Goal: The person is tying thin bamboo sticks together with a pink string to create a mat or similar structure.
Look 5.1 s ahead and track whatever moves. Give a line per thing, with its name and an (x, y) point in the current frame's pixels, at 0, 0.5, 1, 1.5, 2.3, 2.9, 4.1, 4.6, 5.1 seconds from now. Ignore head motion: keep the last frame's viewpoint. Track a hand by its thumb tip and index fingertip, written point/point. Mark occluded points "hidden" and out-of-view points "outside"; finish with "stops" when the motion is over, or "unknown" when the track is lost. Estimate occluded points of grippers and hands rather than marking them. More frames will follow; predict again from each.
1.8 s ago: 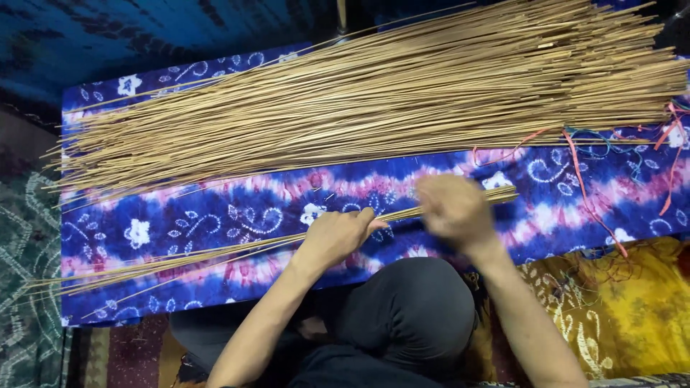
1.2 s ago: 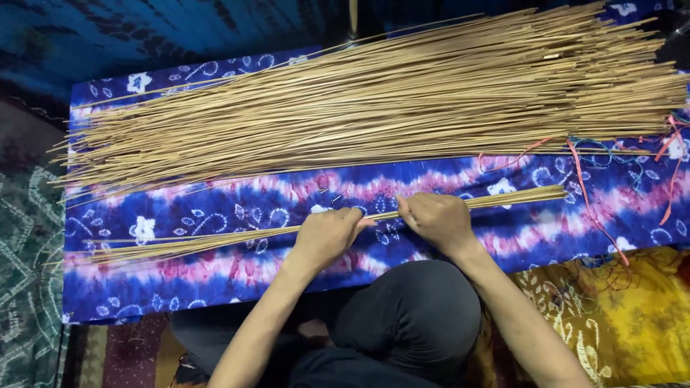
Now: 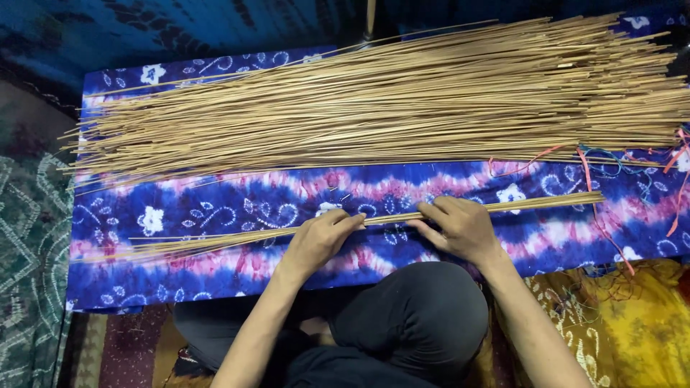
small bundle of bamboo sticks: (350, 223) (343, 225) (340, 227) (338, 227) (338, 228) (333, 232) stops
left hand: (355, 225)/(363, 217) (357, 227)/(361, 221) (356, 228)/(358, 222) (356, 225)/(356, 220) (357, 224)/(358, 219) (339, 185)/(338, 170) (329, 159)/(336, 158) (331, 159)/(344, 153) (338, 173)/(349, 166)
right hand: (414, 218)/(425, 209) (413, 220)/(410, 204) (409, 224)/(409, 210) (410, 224)/(406, 208) (408, 223)/(401, 208) (423, 177)/(422, 156) (418, 154)/(413, 152) (428, 153)/(420, 149) (421, 169)/(410, 159)

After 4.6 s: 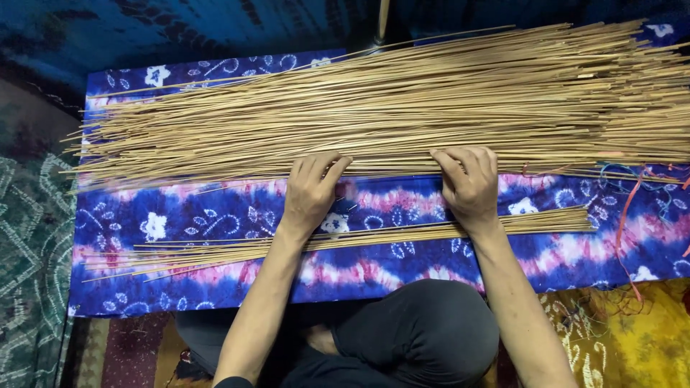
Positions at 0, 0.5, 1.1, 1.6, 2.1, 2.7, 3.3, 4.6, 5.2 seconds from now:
single thin bamboo stick: hidden hidden (248, 207) (241, 199) (242, 205) (236, 200) (237, 202) (236, 208) (237, 218)
left hand: (339, 163)/(353, 157) (347, 177)/(358, 170) (365, 188)/(374, 180) (348, 184)/(354, 179) (353, 187)/(361, 182) (367, 195)/(349, 198) (366, 192)/(355, 195) (359, 188)/(370, 180) (362, 194)/(380, 186)
right hand: (440, 158)/(432, 154) (432, 174)/(421, 163) (406, 187)/(398, 176) (419, 174)/(439, 147) (414, 182)/(412, 175) (398, 190)/(397, 183) (402, 187)/(403, 184) stops

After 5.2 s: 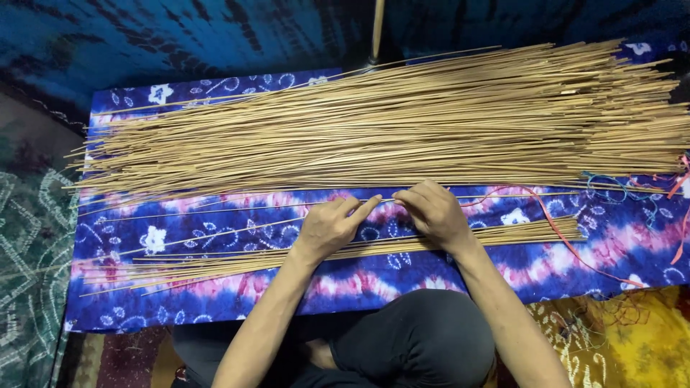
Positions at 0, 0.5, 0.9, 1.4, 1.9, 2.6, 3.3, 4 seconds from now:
single thin bamboo stick: (237, 231) (236, 228) (229, 232) (228, 229) (231, 230) (238, 229) (237, 229) (251, 215)
left hand: (358, 206)/(376, 198) (367, 207)/(375, 200) (362, 205)/(367, 200) (367, 206)/(369, 203) (361, 209)/(361, 207) (354, 209)/(368, 200) (356, 206)/(364, 201) (360, 212)/(357, 211)
right hand: (401, 199)/(395, 195) (395, 203)/(393, 200) (394, 201)/(393, 188) (391, 208)/(392, 188) (383, 212)/(385, 197) (394, 203)/(390, 197) stops

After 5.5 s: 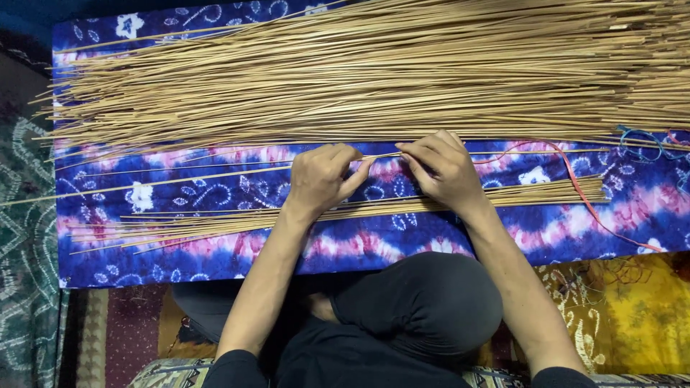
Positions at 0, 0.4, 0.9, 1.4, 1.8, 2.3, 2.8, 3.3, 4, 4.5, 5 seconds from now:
single thin bamboo stick: (235, 174) (236, 175) (238, 173) (239, 174) (240, 173) (237, 180) (242, 180) (240, 175) (254, 163) stops
left hand: (367, 162)/(356, 160) (368, 164)/(355, 162) (368, 167)/(357, 165) (370, 165)/(359, 164) (370, 162)/(361, 162) (372, 169)/(374, 165) (369, 167)/(376, 162) (363, 160)/(365, 158) (353, 157)/(352, 155) (348, 162)/(353, 156) (346, 166)/(352, 159)
right hand: (405, 155)/(398, 150) (402, 156)/(398, 152) (397, 159)/(400, 156) (402, 156)/(400, 153) (404, 154)/(403, 152) (395, 161)/(390, 156) (395, 162)/(392, 159) (403, 158)/(400, 155) (409, 154)/(410, 149) stops

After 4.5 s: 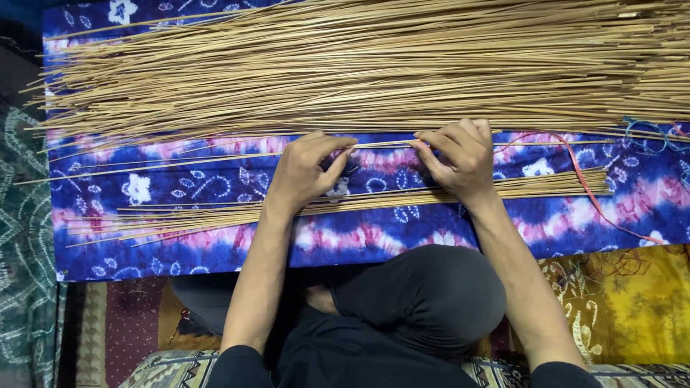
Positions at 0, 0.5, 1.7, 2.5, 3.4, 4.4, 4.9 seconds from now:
single thin bamboo stick: hidden hidden hidden hidden hidden (439, 141) (502, 142)
left hand: (349, 152)/(355, 146) (348, 156)/(353, 150) (356, 145)/(359, 143) (355, 149)/(343, 147) (349, 144)/(347, 144) (333, 137)/(335, 132) (353, 145)/(366, 136)
right hand: (415, 140)/(417, 138) (414, 141)/(417, 140) (408, 143)/(407, 139) (415, 140)/(415, 140) (419, 137)/(417, 136) (406, 139)/(406, 134) (401, 141)/(397, 132)

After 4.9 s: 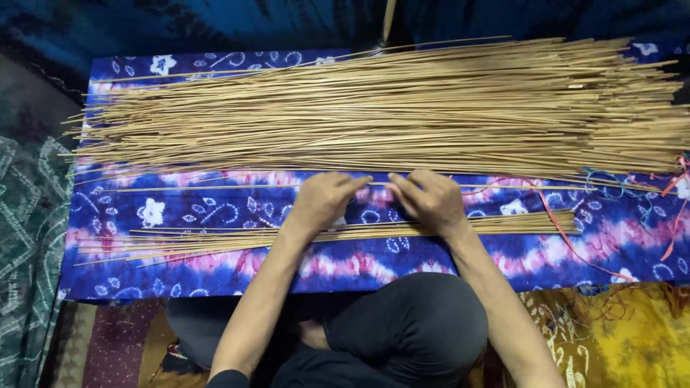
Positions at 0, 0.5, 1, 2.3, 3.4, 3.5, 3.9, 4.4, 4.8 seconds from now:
single thin bamboo stick: (480, 186) (484, 185) (479, 185) (493, 188) (503, 192) (508, 196) (504, 196) stops
left hand: (354, 187)/(365, 180) (362, 189)/(371, 183) (341, 180)/(346, 176) (342, 183)/(348, 180) (359, 190)/(363, 186) (366, 195)/(374, 193) (359, 192)/(365, 189) (365, 193)/(370, 170) (354, 183)/(362, 178)

